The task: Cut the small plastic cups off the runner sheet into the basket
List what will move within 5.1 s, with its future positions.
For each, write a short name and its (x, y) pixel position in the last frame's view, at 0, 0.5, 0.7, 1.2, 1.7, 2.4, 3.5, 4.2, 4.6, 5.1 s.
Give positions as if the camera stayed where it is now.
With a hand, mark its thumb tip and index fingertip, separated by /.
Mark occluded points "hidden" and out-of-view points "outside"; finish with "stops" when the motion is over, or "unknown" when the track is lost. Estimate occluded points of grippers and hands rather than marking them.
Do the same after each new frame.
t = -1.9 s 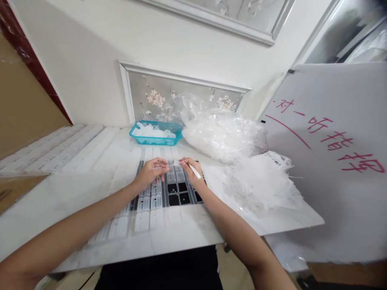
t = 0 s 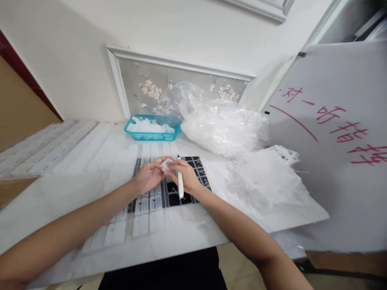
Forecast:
white-handled craft knife: (180, 180) (191, 173) (203, 168) (213, 165) (210, 187) (207, 185) (200, 191) (198, 184) (199, 173) (194, 175)
pair of small clear plastic cups: (166, 166) (171, 163) (173, 153) (170, 128) hidden hidden hidden hidden hidden hidden
pair of small clear plastic cups: (176, 175) (176, 175) (176, 175) (176, 175) (176, 175) hidden (172, 176) (156, 144) (168, 155) (175, 166)
left hand: (164, 167)/(170, 158) (173, 166)/(176, 160) (173, 156)/(175, 149) (173, 133)/(170, 121) (189, 163)/(193, 159) (184, 174)/(186, 177) (173, 177)/(174, 176) (159, 134)/(158, 137) (172, 145)/(172, 150) (181, 153)/(181, 159)
right hand: (166, 173)/(166, 170) (175, 164)/(174, 171) (186, 158)/(181, 156) (194, 165)/(201, 169) (192, 182)/(196, 180) (193, 183)/(197, 180) (183, 186)/(189, 185) (184, 183)/(189, 178) (188, 162)/(185, 152) (181, 167)/(180, 165)

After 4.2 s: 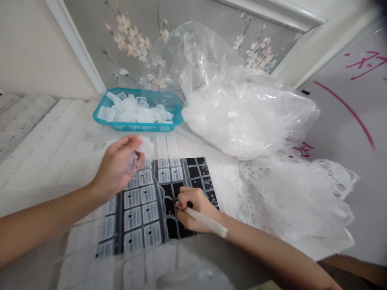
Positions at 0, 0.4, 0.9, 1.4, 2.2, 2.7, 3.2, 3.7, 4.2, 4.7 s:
white-handled craft knife: (204, 221) (209, 218) (201, 215) (205, 219) (205, 222) (213, 212) (223, 194) (221, 180) (215, 187) (212, 189)
pair of small clear plastic cups: (139, 155) (160, 173) (172, 189) (174, 185) (173, 190) (181, 183) (162, 145) (116, 109) hidden hidden
left hand: (143, 140)/(142, 145) (166, 158)/(167, 166) (181, 170)/(181, 176) (174, 182)/(176, 167) (174, 190)/(175, 173) (182, 184)/(192, 171) (161, 145)/(163, 141) (127, 112)/(123, 108) (180, 182)/(190, 179) (181, 182)/(190, 180)
right hand: (184, 212)/(192, 211) (191, 186)/(187, 175) (179, 195)/(179, 192) (183, 190)/(180, 189) (174, 204)/(176, 195) (190, 184)/(187, 187) (203, 170)/(197, 160) (199, 173)/(202, 176) (192, 181)/(197, 183) (190, 180)/(194, 183)

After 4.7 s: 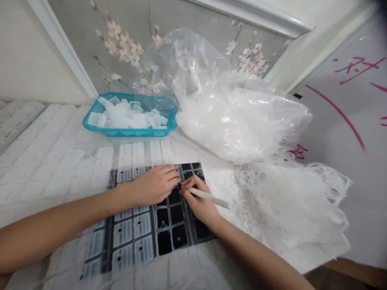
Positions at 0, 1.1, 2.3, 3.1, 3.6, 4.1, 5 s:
white-handled craft knife: (207, 197) (195, 202) (166, 198) (205, 191) (181, 208) (171, 207) (201, 219)
pair of small clear plastic cups: hidden (160, 184) (137, 161) (148, 161) (150, 161) (151, 163) (172, 161)
left hand: (174, 190)/(184, 188) (162, 189)/(165, 186) (139, 143)/(152, 150) (146, 161)/(151, 156) (149, 169)/(152, 173) (147, 173)/(150, 174) (144, 163)/(142, 166)
right hand: (184, 187)/(188, 190) (173, 192)/(176, 195) (150, 164)/(145, 163) (158, 160)/(153, 163) (153, 168)/(152, 176) (151, 166)/(152, 174) (182, 168)/(170, 176)

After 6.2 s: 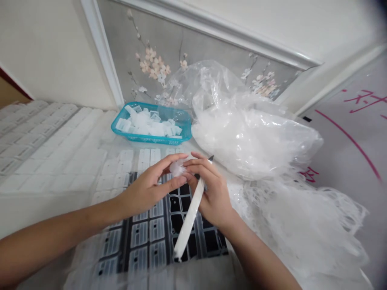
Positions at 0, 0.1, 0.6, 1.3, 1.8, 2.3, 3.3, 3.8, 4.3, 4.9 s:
white-handled craft knife: (192, 211) (194, 207) (225, 195) (215, 194) (212, 194) (216, 191) (207, 192) (191, 190) (187, 204) (199, 205)
pair of small clear plastic cups: (178, 168) (179, 168) (178, 128) (182, 131) (182, 131) (182, 131) (182, 131) hidden hidden hidden
pair of small clear plastic cups: hidden hidden (191, 177) (191, 177) (193, 171) (173, 153) (142, 131) hidden hidden hidden
left hand: (185, 177)/(189, 158) (186, 179)/(189, 160) (186, 133)/(180, 134) (186, 182)/(196, 180) (186, 180)/(192, 182) (170, 138)/(171, 142) (137, 121)/(141, 125) (157, 139)/(163, 143) (152, 141)/(169, 150) (175, 164)/(185, 158)
right hand: (186, 176)/(180, 174) (189, 175)/(183, 173) (218, 178)/(210, 167) (196, 182)/(201, 189) (195, 182)/(201, 188) (194, 179)/(199, 185) (187, 179)/(189, 184) (166, 168)/(161, 154) (164, 178)/(159, 172) (177, 171)/(169, 173)

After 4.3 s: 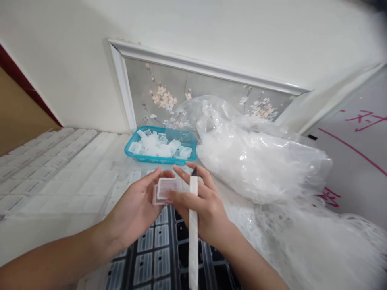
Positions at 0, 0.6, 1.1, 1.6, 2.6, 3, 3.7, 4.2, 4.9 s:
white-handled craft knife: (193, 230) (205, 231) (233, 237) hidden (207, 178) (207, 180) (204, 195) (200, 195) (211, 189)
pair of small clear plastic cups: (166, 191) hidden (167, 136) hidden hidden hidden hidden hidden hidden
pair of small clear plastic cups: (183, 188) (183, 188) (183, 188) (183, 188) (185, 180) (185, 177) (177, 188) (180, 177) (171, 170)
left hand: (161, 165)/(175, 173) (181, 188)/(191, 181) (168, 130)/(167, 128) (184, 165)/(191, 161) (190, 188)/(195, 184) (182, 165)/(184, 168) (176, 189)/(183, 186) (179, 175)/(179, 177) (174, 160)/(172, 160)
right hand: (172, 202)/(167, 196) (183, 194)/(175, 196) (205, 185)/(201, 173) unknown

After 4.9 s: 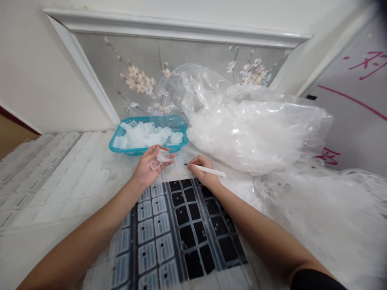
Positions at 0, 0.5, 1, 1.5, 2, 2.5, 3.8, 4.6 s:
white-handled craft knife: (207, 170) (201, 183) (206, 182) (206, 182) (205, 194) (213, 187) (193, 191) (201, 188)
pair of small clear plastic cups: (160, 159) (172, 165) (179, 164) (185, 169) (177, 167) (189, 167) (176, 170) (182, 165)
left hand: (161, 148)/(160, 149) (170, 155)/(173, 154) (177, 164)/(180, 160) (181, 175)/(184, 173) (172, 164)/(173, 165) (172, 162)/(169, 166) (170, 154)/(184, 157) (184, 172)/(180, 155)
right hand: (190, 164)/(192, 165) (186, 168)/(183, 160) (189, 169)/(187, 171) (187, 170)/(185, 173) (189, 175)/(187, 179) (199, 169)/(196, 173) (180, 179)/(179, 175) (191, 174)/(187, 169)

